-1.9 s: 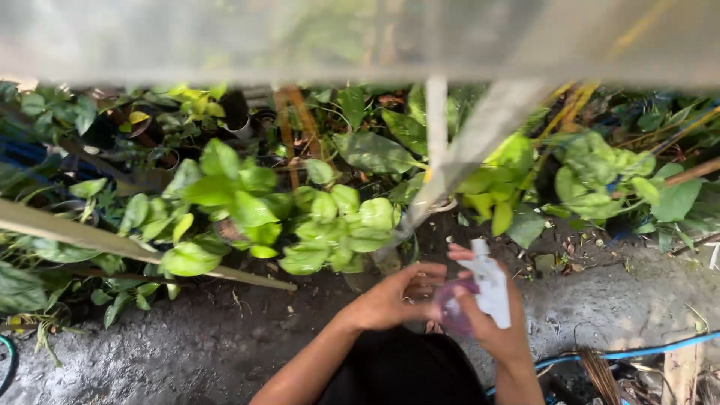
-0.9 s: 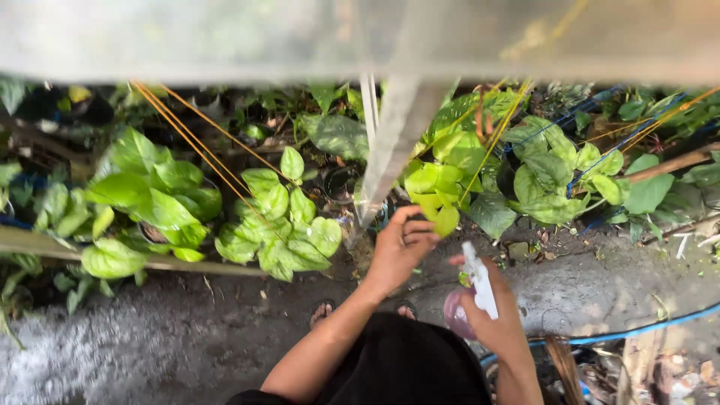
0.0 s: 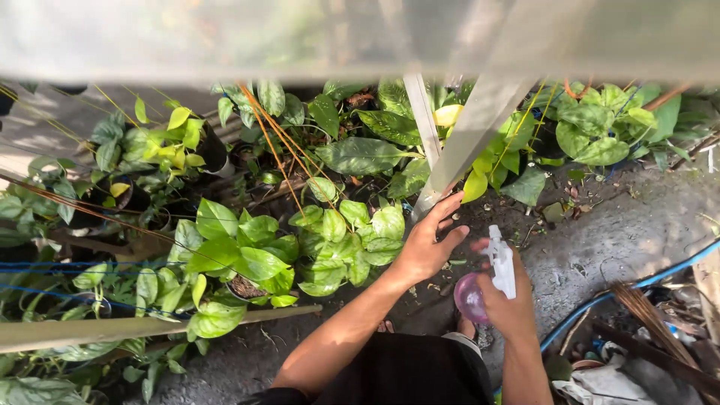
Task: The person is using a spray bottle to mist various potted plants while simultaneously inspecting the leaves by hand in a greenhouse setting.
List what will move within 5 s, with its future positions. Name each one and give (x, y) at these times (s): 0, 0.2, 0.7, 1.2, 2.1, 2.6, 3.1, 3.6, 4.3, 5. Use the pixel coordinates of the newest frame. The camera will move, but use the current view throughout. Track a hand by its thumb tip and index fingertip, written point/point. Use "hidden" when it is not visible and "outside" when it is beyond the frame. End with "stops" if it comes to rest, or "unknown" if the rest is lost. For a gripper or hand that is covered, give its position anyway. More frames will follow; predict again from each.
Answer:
pink spray bottle with white trigger: (486, 282) (490, 278) (517, 258) (531, 248) (563, 229) (563, 209) (583, 218) (619, 193) (645, 195) (668, 148)
hanging lime pothos with a yellow leaf: (495, 158) (496, 153) (494, 164) (526, 157) (525, 169) (530, 160) (541, 160) (552, 149) (548, 124) (541, 129)
left hand: (465, 228)/(464, 194) (461, 229)/(461, 196) (489, 203)/(480, 192) (491, 189)/(454, 173) (488, 195)/(472, 185) (500, 176)/(448, 176) (489, 164)/(447, 148) (511, 172)/(497, 159) (504, 154)/(458, 154) (518, 171)/(484, 176)
right hand: (483, 277)/(477, 248) (486, 270)/(479, 248) (510, 247)/(498, 225) (526, 240)/(526, 214) (546, 224)/(530, 220) (551, 214)/(535, 196) (567, 218)/(549, 208) (609, 194)/(578, 184) (635, 193)/(609, 192) (656, 153)/(631, 149)

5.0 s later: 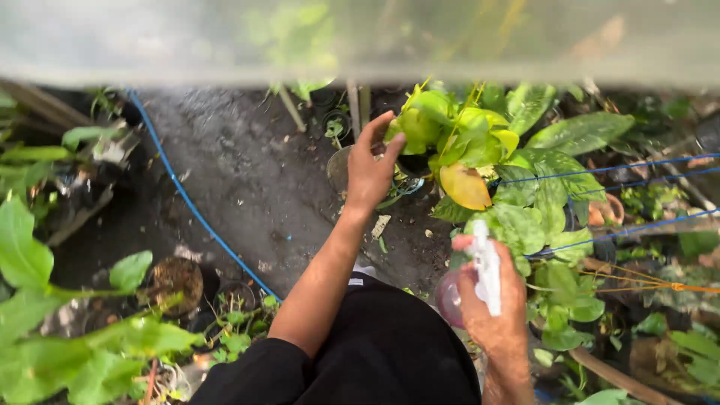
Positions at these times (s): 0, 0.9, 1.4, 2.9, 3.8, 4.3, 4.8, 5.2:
pink spray bottle with white trigger: (471, 283) (475, 299) (505, 330) (560, 396) (570, 402) (549, 356) (545, 362) (523, 358)
hanging lime pothos with a yellow leaf: (452, 137) (454, 128) (449, 138) (429, 156) stops
hanging plant with mottled light green leaves: (529, 214) (529, 214) (529, 214) (529, 214) (522, 229) (504, 220) (522, 231) (530, 234)
left hand: (402, 137)/(392, 114) (374, 141)/(362, 133) (377, 155)/(361, 142) (435, 283)/(422, 279) (493, 258)/(485, 239) (463, 243)/(442, 219) (455, 256)/(464, 245) (487, 265)/(486, 263)
right hand: (464, 275)/(460, 245) (465, 289)/(469, 265) (492, 316)/(492, 287) (550, 380)/(543, 351) (561, 388)/(554, 368) (539, 340)/(540, 313) (519, 357)/(520, 330) (517, 353)/(544, 326)

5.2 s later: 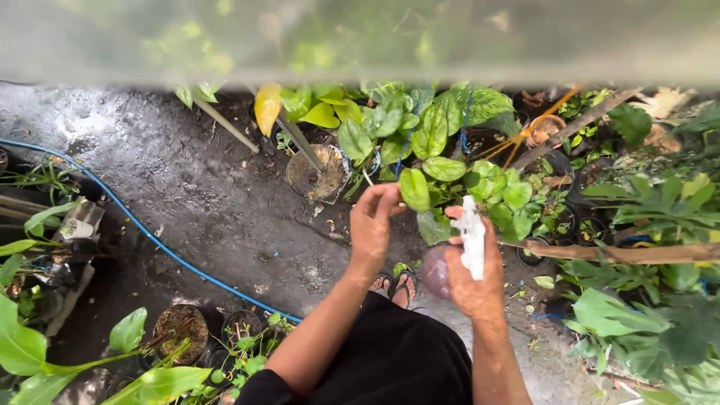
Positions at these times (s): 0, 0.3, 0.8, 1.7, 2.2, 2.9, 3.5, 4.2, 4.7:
pink spray bottle with white trigger: (458, 255) (456, 276) (458, 306) (472, 304) (465, 307) (478, 310) (468, 305) (456, 327) (459, 320)
hanging plant with mottled light green leaves: (407, 141) (395, 139) (413, 141) (432, 145) (419, 133) stops
small leafy plant on orange hanger: (501, 197) (501, 197) (501, 197) (473, 213) (463, 214) (511, 194) (462, 203) (469, 211) (475, 221)
left hand: (398, 186)/(400, 187) (397, 202)/(393, 199) (448, 217)/(430, 205) (442, 211)/(416, 204) (425, 221)/(426, 216) (443, 199)/(434, 190) (435, 216)/(435, 208) (438, 239)/(431, 237) (428, 231)/(432, 236)
right hand: (451, 253)/(466, 222) (451, 268)/(452, 243) (458, 297)/(453, 277) (470, 294)/(480, 273) (463, 298)/(455, 283) (474, 301)/(470, 285) (464, 296)/(466, 282) (442, 313)/(434, 301) (454, 316)/(453, 300)

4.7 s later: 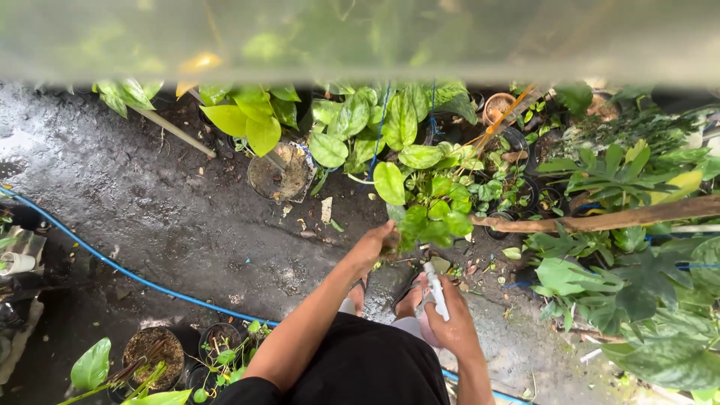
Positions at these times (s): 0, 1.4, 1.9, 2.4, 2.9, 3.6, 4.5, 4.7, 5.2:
pink spray bottle with white trigger: (434, 306) (436, 299) (446, 296) (430, 288) (427, 295) (443, 291) (431, 290) (438, 293) (431, 293)
hanging plant with mottled light green leaves: (374, 135) (374, 135) (374, 135) (354, 128) (360, 129) (360, 129) (364, 141) (374, 142) (386, 140)
small leafy plant on orange hanger: (439, 208) (455, 202) (455, 181) (410, 185) (427, 202) (427, 184) (428, 182) (433, 185) (436, 193)
left hand: (395, 222)/(400, 226) (389, 190)/(402, 188) (388, 180)/(401, 181) (379, 192)/(373, 183) (390, 208)/(393, 204) (381, 212)/(384, 208) (377, 217)/(372, 200) (385, 216)/(392, 198) (392, 213)/(378, 196)
right hand: (428, 304)/(426, 288) (435, 291)/(424, 270) (444, 292)/(442, 277) (423, 282)/(422, 265) (426, 287)/(417, 270) (440, 288)/(449, 263) (429, 289)/(435, 250) (436, 290)/(434, 262) (431, 284)/(435, 265)

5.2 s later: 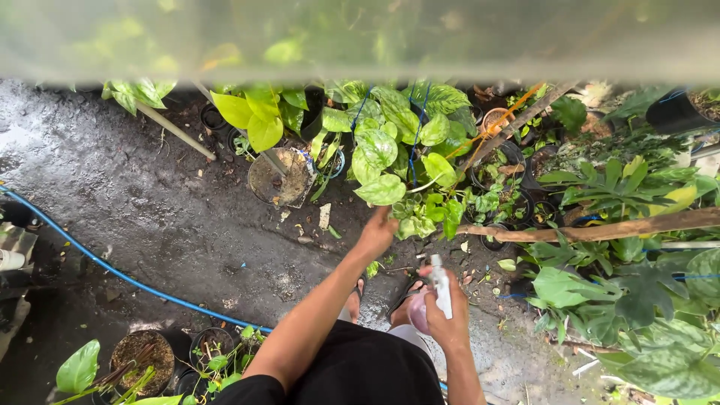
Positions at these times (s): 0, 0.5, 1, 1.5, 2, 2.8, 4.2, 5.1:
pink spray bottle with white trigger: (433, 300) (436, 294) (439, 279) (433, 289) (552, 362) outside outside outside
hanging plant with mottled light green leaves: (394, 149) (372, 150) (370, 140) stops
small leafy plant on orange hanger: (439, 202) (460, 181) (431, 187) (422, 187) (431, 186) stops
left hand: (395, 221)/(381, 204) (384, 213)/(371, 188) (397, 219)/(399, 218) (379, 214)/(377, 208) (471, 230)/(473, 246) (660, 308)/(636, 275) (627, 329)/(580, 288) (630, 343)/(612, 333)
right hand: (433, 291)/(437, 273) (432, 289)/(442, 262) (433, 271)/(446, 248) (431, 283)/(429, 262) (552, 347)/(561, 332) outside/(697, 392) (676, 400)/(662, 384) outside

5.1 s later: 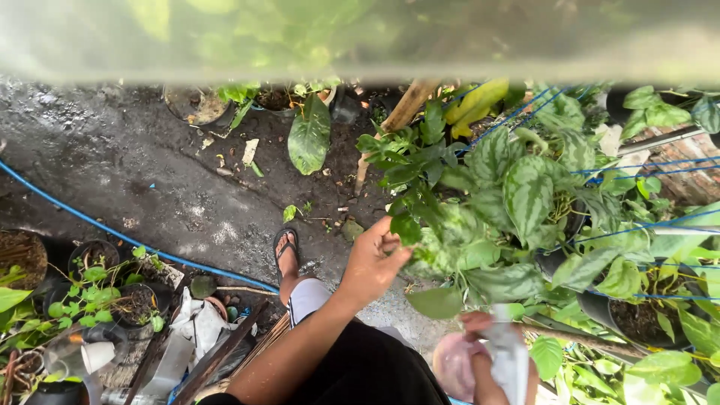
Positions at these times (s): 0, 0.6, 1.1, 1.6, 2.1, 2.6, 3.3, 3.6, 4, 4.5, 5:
pink spray bottle with white trigger: (484, 360) (518, 355) (526, 355) (486, 330) (541, 319) (575, 363) (590, 382) (573, 380) (574, 389) (604, 391) outside
hanging silver-patterned pothos: (512, 214) (502, 201) (540, 199) (550, 195) (562, 194) (577, 254) (565, 245) (547, 235) (560, 240) (544, 237) (544, 237)
left hand: (414, 248)/(403, 239) (400, 259)/(399, 238) (508, 242)/(523, 218) (502, 231)/(518, 208) (521, 230)/(525, 199) (561, 268)/(561, 237) (590, 306)/(595, 266) (571, 277)/(558, 255) (551, 269)/(558, 261) (636, 358)/(645, 304) (588, 333)/(614, 307)
right hand: (478, 355)/(472, 328) (509, 349)/(521, 316) (520, 344)/(528, 305) (488, 320)/(491, 291) (535, 314)/(537, 280) (564, 359)/(558, 334) (577, 375)/(580, 344) (564, 375)/(558, 346) (566, 383)/(562, 352) (590, 380)/(598, 355) (592, 394)/(590, 368)

